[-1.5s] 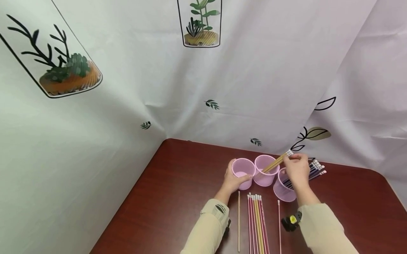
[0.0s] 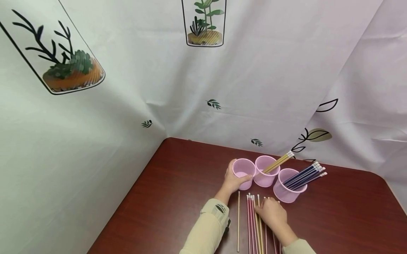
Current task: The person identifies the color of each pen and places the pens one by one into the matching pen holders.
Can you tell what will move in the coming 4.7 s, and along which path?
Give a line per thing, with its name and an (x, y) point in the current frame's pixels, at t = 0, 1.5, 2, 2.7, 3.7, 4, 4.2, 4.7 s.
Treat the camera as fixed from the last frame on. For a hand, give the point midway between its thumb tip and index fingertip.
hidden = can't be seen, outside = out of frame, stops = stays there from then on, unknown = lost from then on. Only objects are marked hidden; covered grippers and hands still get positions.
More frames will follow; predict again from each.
yellow pencil: (260, 224) (265, 203) (271, 186) (284, 154) (281, 165) stops
right hand: (260, 212) (265, 186) (273, 167) (296, 141) (290, 161) stops

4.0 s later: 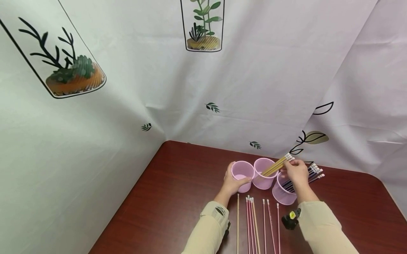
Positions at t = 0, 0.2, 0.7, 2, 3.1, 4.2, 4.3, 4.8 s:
yellow pencil: (256, 226) (256, 226) (256, 226) (257, 227) (260, 220) (271, 179) (272, 176) (281, 158)
right hand: (287, 164) (287, 164) (286, 164) (255, 210) (259, 203) (275, 161) (277, 158) (291, 142)

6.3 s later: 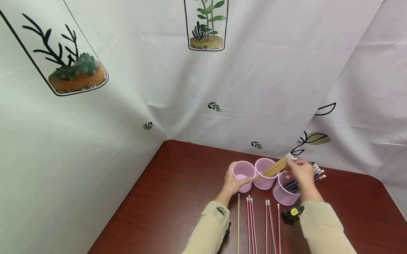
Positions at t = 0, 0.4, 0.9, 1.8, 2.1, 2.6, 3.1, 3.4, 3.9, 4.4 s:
yellow pencil: (238, 224) (238, 224) (238, 224) (241, 223) (241, 223) (250, 218) (263, 207) (267, 198) (275, 185) (289, 155)
right hand: (289, 165) (288, 167) (280, 173) (242, 214) (242, 213) (251, 207) (263, 196) (267, 186) (276, 170) (295, 146)

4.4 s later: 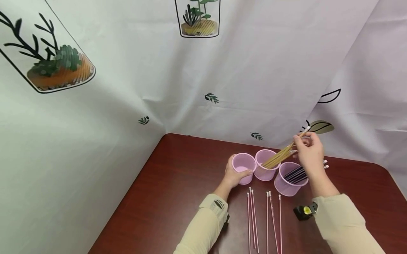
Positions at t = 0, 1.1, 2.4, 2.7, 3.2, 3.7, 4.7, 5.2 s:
yellow pencil: (290, 147) (279, 157) (282, 161) stops
red pencil: (249, 224) (249, 224) (249, 224) (249, 224) (249, 224) (249, 225) (248, 217) (252, 190)
left hand: (242, 164) (242, 164) (242, 164) (236, 160) (238, 193) (245, 214) (249, 201) (249, 176)
right hand: (296, 137) (291, 150) (315, 174) (298, 176) stops

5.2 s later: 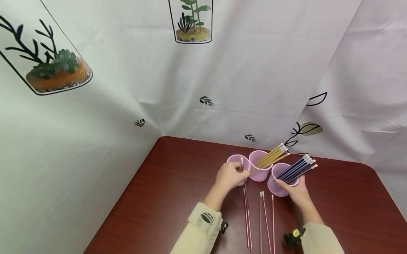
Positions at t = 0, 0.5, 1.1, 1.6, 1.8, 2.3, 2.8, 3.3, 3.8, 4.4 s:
red pencil: (245, 188) (238, 161) (226, 155) (230, 161) (230, 162) (231, 163) (230, 164) (229, 168) stops
left hand: (242, 176) (233, 152) (216, 148) (220, 153) (221, 154) (221, 157) (218, 157) (216, 159) (239, 195) (242, 202)

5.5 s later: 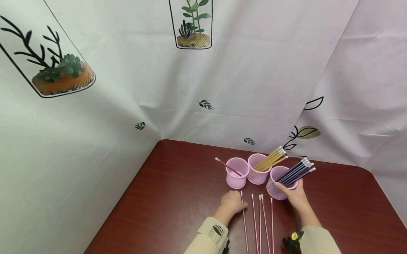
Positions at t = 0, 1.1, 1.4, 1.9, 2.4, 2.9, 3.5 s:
red pencil: (244, 222) (246, 207) (247, 198) (246, 184) (239, 159) (231, 162) (229, 168)
left hand: (240, 206) (247, 189) (247, 180) (243, 166) (232, 149) (224, 156) (224, 168)

